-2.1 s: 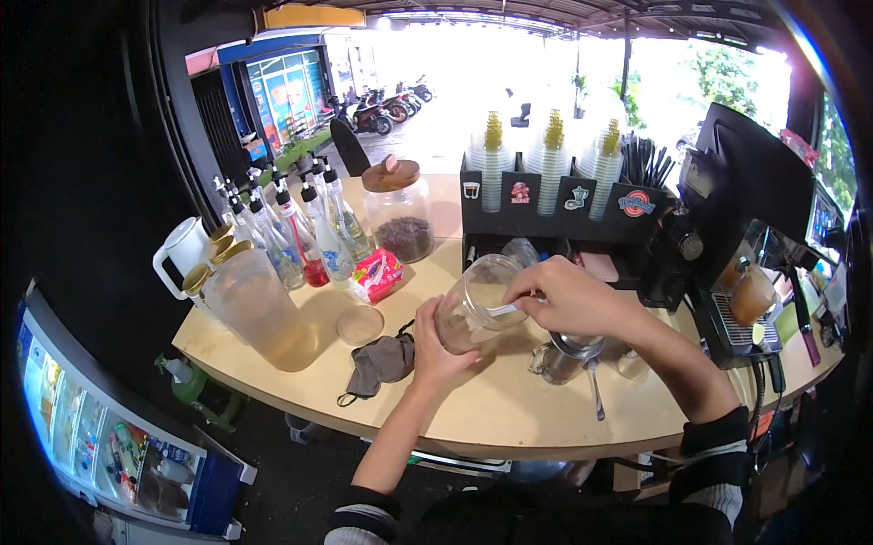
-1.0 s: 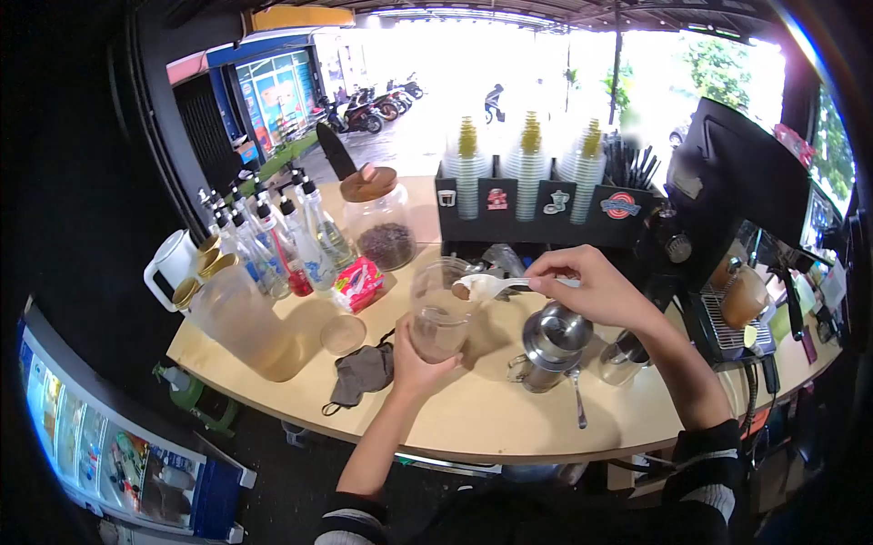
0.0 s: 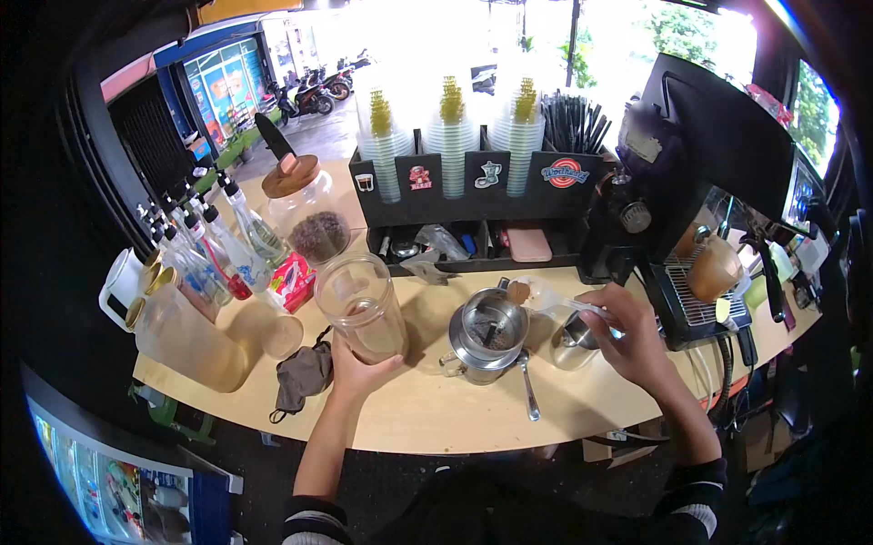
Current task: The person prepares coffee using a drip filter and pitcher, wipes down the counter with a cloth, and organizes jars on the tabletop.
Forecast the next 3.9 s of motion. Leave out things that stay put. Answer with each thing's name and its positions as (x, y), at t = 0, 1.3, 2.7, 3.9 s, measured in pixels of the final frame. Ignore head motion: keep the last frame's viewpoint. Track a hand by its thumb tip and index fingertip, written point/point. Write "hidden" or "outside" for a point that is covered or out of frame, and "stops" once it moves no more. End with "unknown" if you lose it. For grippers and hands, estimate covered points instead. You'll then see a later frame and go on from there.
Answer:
white plastic spoon: (548, 297) (531, 296) (525, 304) (362, 278)
left hand: (401, 359)/(360, 309) (398, 360)/(364, 312) (399, 360)/(363, 315) (386, 355)/(334, 303)
right hand: (586, 315)/(580, 303) (568, 316)/(560, 301) (557, 321)/(549, 307) (385, 264)/(384, 248)

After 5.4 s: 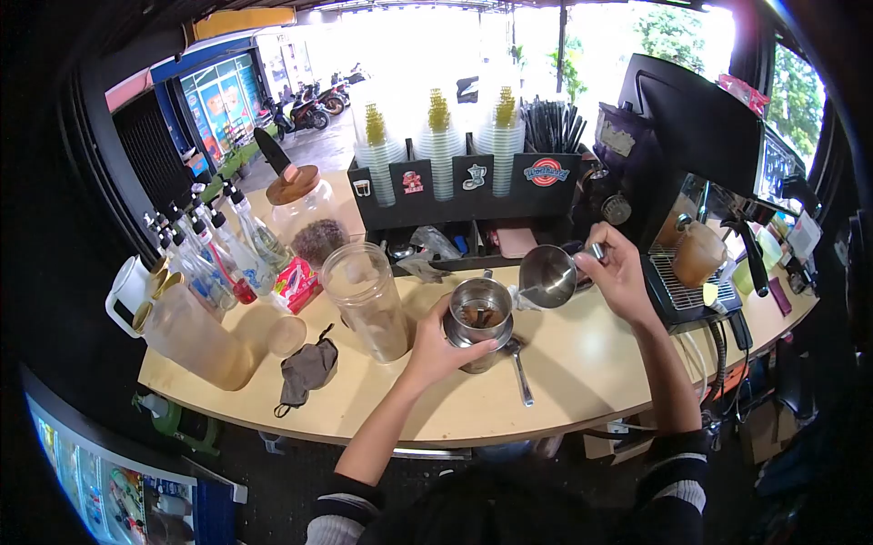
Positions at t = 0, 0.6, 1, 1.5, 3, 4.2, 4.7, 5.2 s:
metal coffee drip filter: (479, 313) (478, 315) (479, 314) (479, 315) (478, 316) (479, 313) (479, 280) (478, 293)
small steel pitcher: (548, 277) (512, 259) (500, 256) (491, 255) (474, 256) (586, 339) (611, 341) (611, 341)
metal spoon: (521, 372) (521, 372) (521, 372) (521, 372) (521, 372) (521, 372) (521, 372) (521, 354)
left hand: (494, 344)/(473, 296) (493, 344)/(471, 294) (494, 344)/(472, 294) (494, 344)/(473, 295) (494, 345)/(473, 293) (499, 337)/(470, 283) (498, 308)/(471, 250) (491, 320)/(464, 261)
right hand: (575, 255)/(591, 256) (525, 241)/(542, 236) (514, 242)/(535, 232) (508, 243)/(525, 236) (496, 243)/(514, 234) (605, 319)/(608, 331) (536, 381)/(547, 376) (534, 381)/(537, 376)

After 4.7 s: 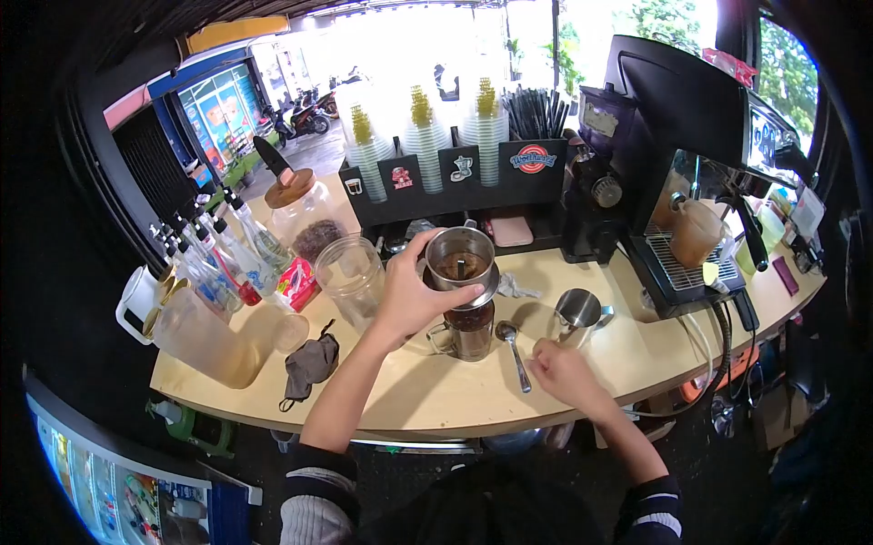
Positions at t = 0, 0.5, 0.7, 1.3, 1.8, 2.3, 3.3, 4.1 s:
metal spoon: (517, 356) (517, 340) (533, 321) (478, 275) (479, 273) (476, 274) (474, 250) (480, 249)
left hand: (480, 291)/(453, 236) (476, 304)/(448, 248) (477, 310)/(450, 251) (473, 310)/(453, 244) (472, 304)/(456, 231) (467, 310)/(457, 233) stops
right hand: (530, 366)/(541, 361) (530, 367)/(534, 362) (559, 347)/(557, 342) (521, 305)/(492, 271) (512, 296)/(488, 261) (510, 299)/(485, 269) (512, 263)/(499, 254) (509, 261)/(504, 260)

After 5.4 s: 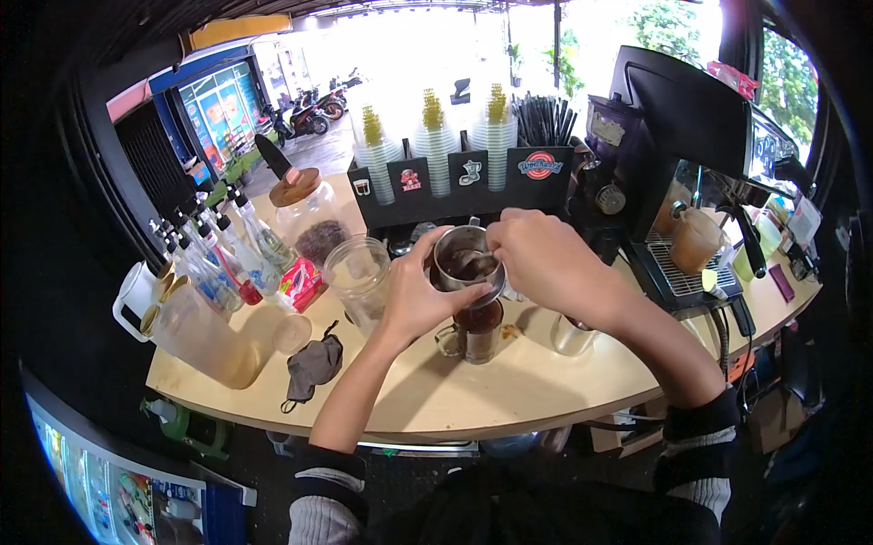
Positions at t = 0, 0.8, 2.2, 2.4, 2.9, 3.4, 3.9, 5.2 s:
metal coffee drip filter: (467, 262) (470, 265) (468, 261) (470, 260) (472, 266) (458, 261) (454, 276) (463, 282)
small steel pitcher: (574, 335) (574, 335) (574, 335) (574, 335) (574, 335) (574, 335) (574, 335) (576, 300)
metal spoon: (483, 256) (485, 251) (485, 244) (488, 247) (486, 257) (535, 261) (535, 338) (536, 363)
left hand: (485, 291)/(455, 230) (495, 294)/(460, 231) (476, 292)/(454, 227) (480, 292)/(455, 228) (483, 298)/(457, 235) (478, 292)/(443, 229) (473, 301)/(434, 245) (478, 311)/(443, 250)
right hand: (507, 264)/(502, 254) (507, 267)/(498, 249) (523, 277)/(518, 260) (520, 287)/(517, 269) (519, 286)/(511, 264) (567, 278)/(552, 262) (567, 369)/(555, 349) (599, 301)/(607, 307)

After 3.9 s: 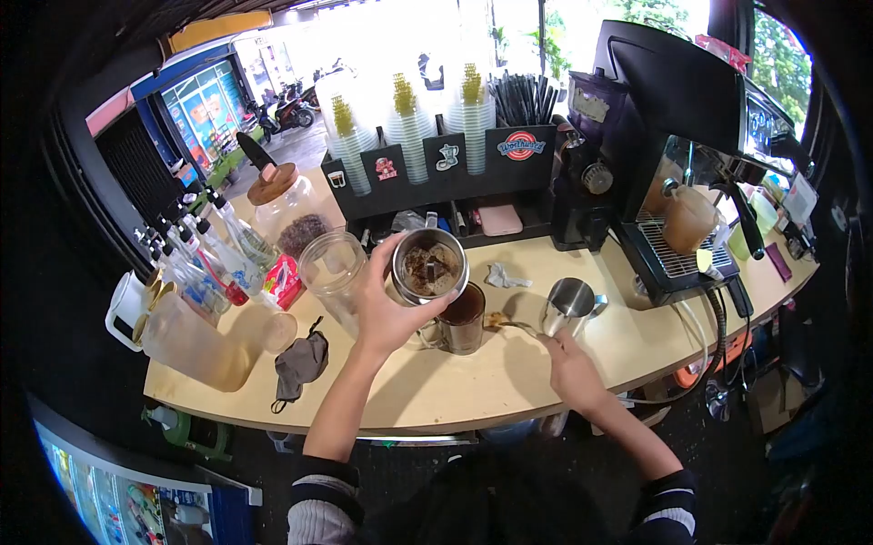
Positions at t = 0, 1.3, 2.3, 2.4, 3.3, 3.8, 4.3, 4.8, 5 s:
metal coffee drip filter: (428, 267) (439, 273) (449, 271) (448, 272) (448, 274) (443, 271) (439, 261) (444, 241) (447, 240)
small steel pitcher: (567, 307) (557, 300) (470, 214) (464, 213) (446, 211) (457, 207) (479, 210) (574, 273) (575, 301)
metal spoon: (521, 327) (524, 350) stops
left hand: (450, 293)/(406, 236) (457, 303)/(416, 240) (469, 302)/(436, 237) (469, 301)/(435, 235) (465, 305)/(429, 238) (463, 296)/(430, 236) (460, 291)/(429, 226) (466, 276)/(427, 208) (470, 271)/(427, 208)
right hand: (556, 358)/(543, 337) (587, 287)/(596, 292) (483, 202)/(499, 182) (476, 201)/(490, 182) (448, 202)/(461, 182) (460, 202)/(472, 183) (492, 197)/(510, 180) (602, 244)/(612, 245) (602, 277)/(608, 280)

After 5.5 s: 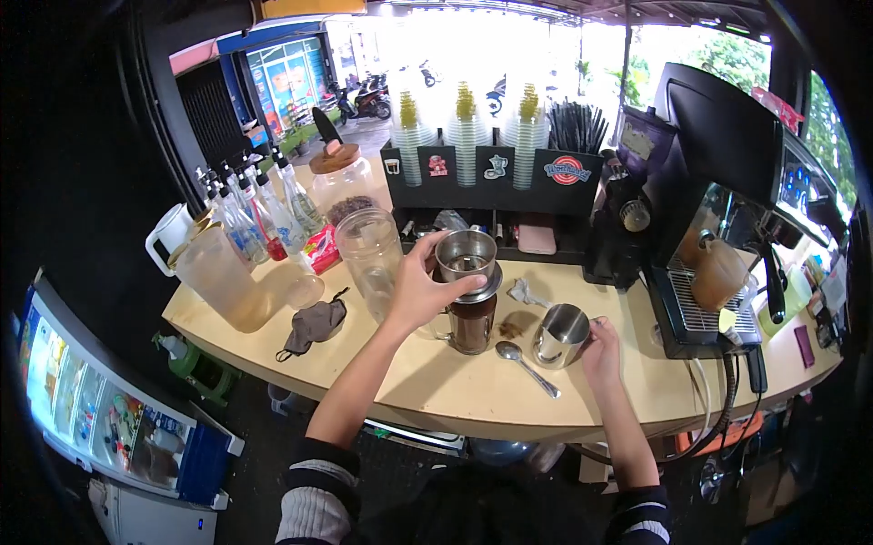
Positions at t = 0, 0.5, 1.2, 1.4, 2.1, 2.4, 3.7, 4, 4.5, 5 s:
metal coffee drip filter: (467, 263) (454, 267) (288, 243) (293, 259) (362, 270) (349, 270) hidden hidden hidden hidden
glass mug with handle: (471, 324) (471, 324) (471, 324) (471, 324) (471, 324) (471, 324) (487, 290) (527, 253) (591, 261) (608, 287)
left hand: (480, 280)/(451, 235) (464, 288)/(441, 238) (291, 252)/(280, 217) (302, 267)/(286, 237) (370, 283)/(352, 250) (333, 301)/(316, 283) (455, 272)/(458, 293) (494, 230)/(499, 249) (567, 231)/(567, 250) (590, 258)/(593, 265)
right hand: (592, 320)/(597, 326) (595, 322)/(595, 321) (559, 317)/(573, 306) (532, 331)/(547, 323) (499, 370)/(509, 358) (498, 366)/(508, 357) (618, 383)/(628, 374) (614, 371)/(623, 362) (622, 350)/(624, 345) (625, 348)/(626, 346)

